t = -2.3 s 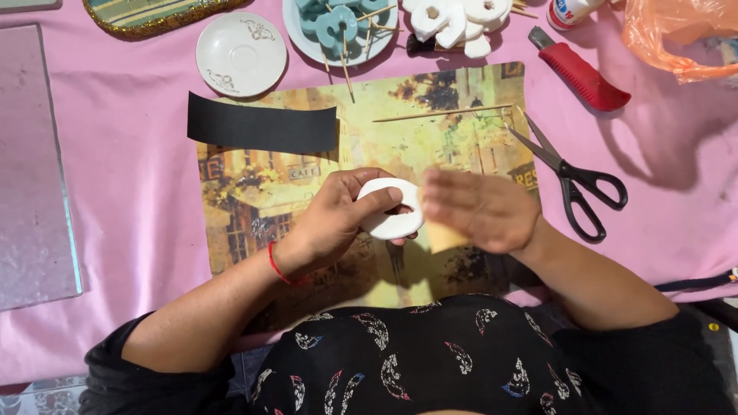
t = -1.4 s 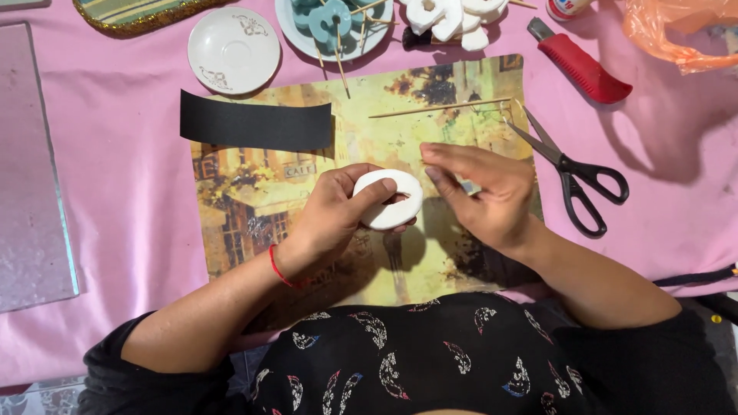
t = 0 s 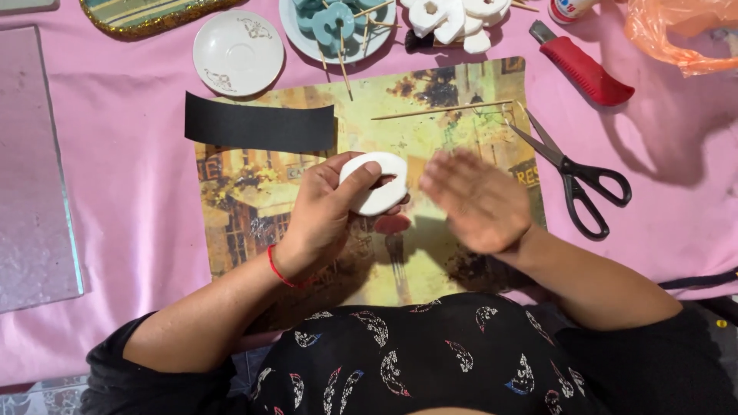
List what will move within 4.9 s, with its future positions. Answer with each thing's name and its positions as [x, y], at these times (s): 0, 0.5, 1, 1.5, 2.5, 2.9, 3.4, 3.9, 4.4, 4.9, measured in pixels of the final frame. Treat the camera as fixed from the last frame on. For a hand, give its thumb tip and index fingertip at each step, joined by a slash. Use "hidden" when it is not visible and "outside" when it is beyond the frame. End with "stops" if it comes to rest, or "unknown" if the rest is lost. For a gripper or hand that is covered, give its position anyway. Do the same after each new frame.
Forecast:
white foam number zero: [374, 183] [387, 189] [379, 181] [382, 178] [394, 196] [388, 189] [384, 191] [389, 193] [384, 180] [387, 186]
small tan and black sandpaper piece: [423, 175] [444, 148] [431, 148] [416, 142] [405, 168] [401, 168] [407, 172] [428, 156] [417, 207] [409, 192]
left hand: [376, 163]/[383, 165] [393, 177]/[391, 169] [387, 175]/[376, 169] [387, 172]/[373, 167] [407, 189]/[397, 178] [408, 187]/[398, 175] [395, 179]/[388, 173] [393, 177]/[393, 177] stops
right hand: [442, 199]/[419, 183] [460, 161]/[460, 151] [454, 170]/[439, 164] [442, 168]/[431, 148] [439, 166]/[408, 161] [438, 177]/[402, 172] [438, 195]/[414, 178] [447, 183]/[428, 162] [442, 216]/[418, 212] [428, 198]/[411, 194]

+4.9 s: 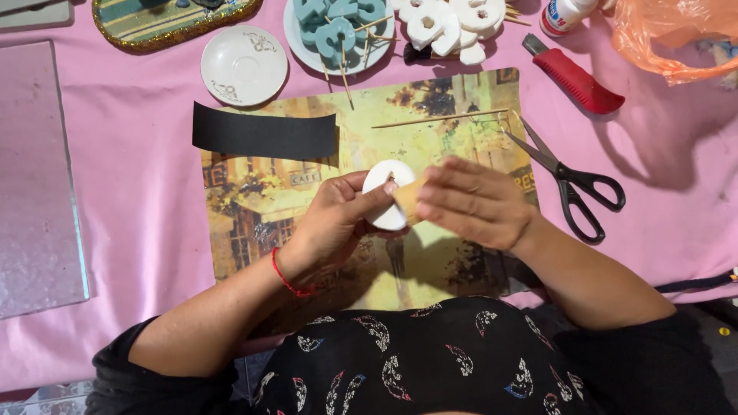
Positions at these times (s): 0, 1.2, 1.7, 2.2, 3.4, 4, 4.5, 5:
white foam number zero: [390, 195] [397, 202] [401, 213] [400, 216] [402, 223] [398, 203] [397, 212] [398, 215]
small tan and black sandpaper piece: [412, 201] [434, 171] [413, 228] [412, 217] [407, 158] [409, 216] [420, 203] [434, 172]
left hand: [392, 182]/[394, 184] [402, 196]/[405, 190] [396, 196]/[422, 193] [396, 199]/[423, 199] [400, 210]/[412, 205] [398, 211]/[397, 212] [398, 215]/[401, 221] [397, 220]/[399, 222]
right hand: [430, 207]/[413, 203] [456, 197]/[434, 175] [433, 237]/[413, 225] [434, 226]/[409, 212] [427, 177]/[420, 158] [441, 241]/[416, 206] [442, 228]/[422, 197] [446, 202]/[427, 174]

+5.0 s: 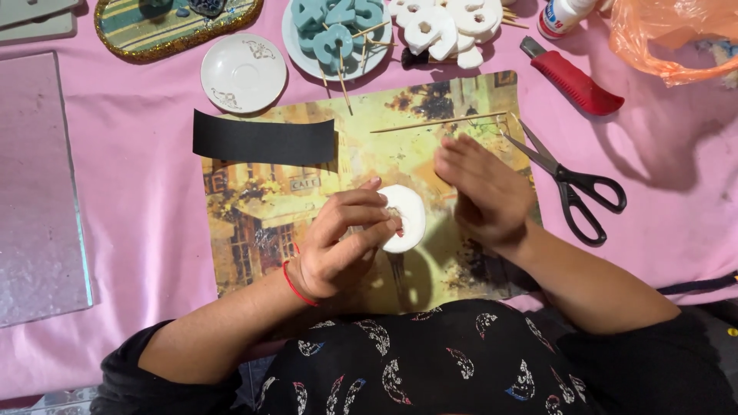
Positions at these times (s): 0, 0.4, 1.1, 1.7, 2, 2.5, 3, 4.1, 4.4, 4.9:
white foam number zero: [398, 218] [397, 222] [398, 221] [395, 215] [395, 202] [381, 195] [381, 201] [390, 210] [388, 208] [387, 203]
small tan and black sandpaper piece: [434, 175] [422, 216] [427, 153] [434, 183] [423, 191] [427, 197] [433, 170] [406, 226] [419, 211] [423, 184]
left hand: [397, 223]/[399, 225] [394, 228]/[399, 230] [396, 228]/[398, 228] [397, 207]/[401, 213] [388, 204]/[390, 188] [382, 191]/[381, 157] [389, 186]/[388, 169] [388, 188]/[392, 182] stops
right hand: [447, 205]/[427, 177] [443, 230]/[419, 202] [443, 164]/[430, 148] [437, 185]/[432, 180] [440, 193]/[435, 181] [429, 199]/[422, 188] [450, 167]/[447, 157] [416, 230]/[407, 225] [446, 210]/[421, 202] [437, 202]/[418, 193]

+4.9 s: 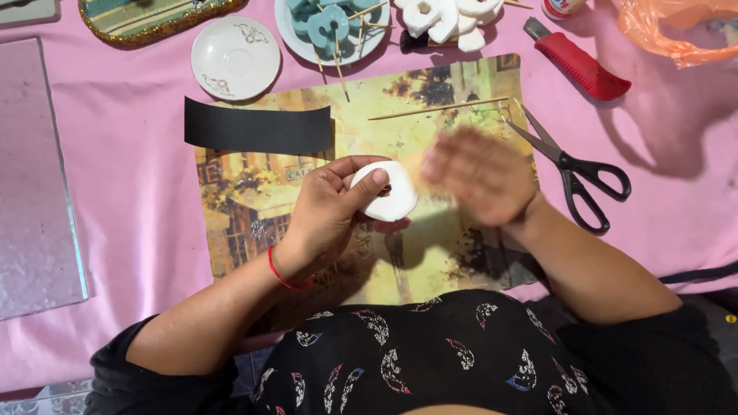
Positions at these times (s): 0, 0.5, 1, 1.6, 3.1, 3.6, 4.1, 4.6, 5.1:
small tan and black sandpaper piece: [422, 171] [407, 206] [402, 202] [392, 209] [410, 190] [420, 184] [411, 193] [431, 181] [430, 168]
left hand: [385, 170]/[389, 164] [380, 167]/[384, 166] [375, 179]/[384, 183] [378, 181]/[388, 186] [370, 165]/[368, 161] [379, 168]/[377, 165] [374, 168]/[373, 166] [378, 171]/[381, 172] [387, 179]/[387, 167]
right hand: [436, 189]/[416, 180] [434, 199]/[413, 194] [421, 183]/[394, 205] [412, 188]/[389, 211] [416, 187]/[399, 196] [430, 192]/[411, 184] [417, 194]/[400, 198] [437, 187]/[420, 188] [444, 175]/[425, 173]

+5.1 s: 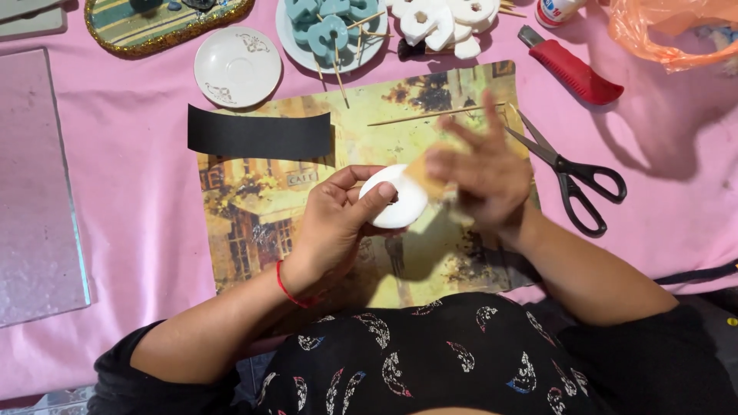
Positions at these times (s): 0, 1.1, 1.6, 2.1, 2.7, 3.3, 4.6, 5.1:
white foam number zero: [393, 196] [389, 204] [401, 214] [397, 222] [402, 222] [388, 199] [397, 212] [395, 211]
small tan and black sandpaper piece: [429, 173] [444, 174] [427, 178] [423, 228] [430, 159] [417, 217] [447, 181] [441, 210]
left hand: [386, 184]/[387, 172] [393, 201]/[395, 179] [395, 199]/[409, 183] [393, 205]/[414, 193] [400, 208]/[408, 185] [393, 195]/[395, 168] [403, 204]/[399, 177] [402, 206]/[400, 175]
right hand: [442, 180]/[424, 178] [451, 165]/[446, 176] [433, 203]/[420, 186] [432, 234]/[418, 224] [434, 194]/[425, 188] [436, 208]/[413, 218] [455, 173]/[438, 181] [458, 214]/[434, 210]

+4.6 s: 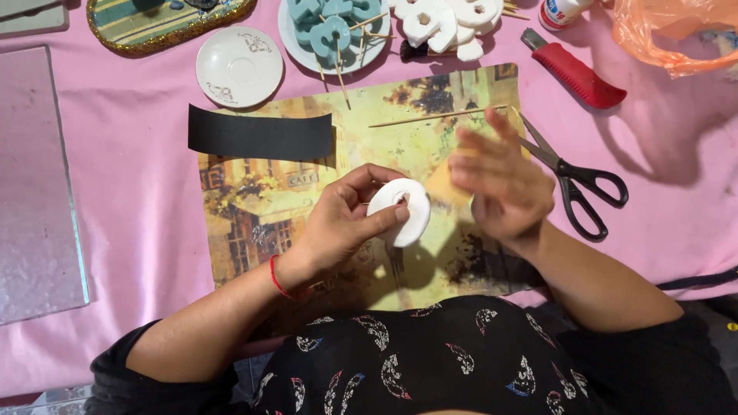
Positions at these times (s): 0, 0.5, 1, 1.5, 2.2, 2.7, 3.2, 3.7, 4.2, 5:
white foam number zero: [399, 212] [398, 211] [398, 210] [396, 206] [394, 204] [404, 218] [399, 211] [393, 199] [385, 187] [389, 222]
small tan and black sandpaper piece: [450, 182] [444, 210] [441, 181] [430, 223] [424, 226] [449, 174] [432, 200] [441, 181] [464, 163] [408, 215]
left hand: [405, 204]/[401, 177] [404, 206]/[402, 175] [402, 206]/[402, 180] [399, 201]/[398, 177] [398, 200]/[397, 177] [397, 217]/[408, 190] [404, 220]/[403, 195] [394, 206]/[393, 183] [376, 187]/[385, 158] [403, 201]/[417, 221]
right hand: [457, 173]/[441, 182] [461, 215]/[436, 210] [459, 196]/[434, 192] [446, 199]/[426, 221] [440, 220]/[418, 226] [449, 173]/[442, 181] [452, 191]/[436, 202] [441, 183]/[435, 185] [469, 158]/[462, 167] [424, 188]/[398, 203]

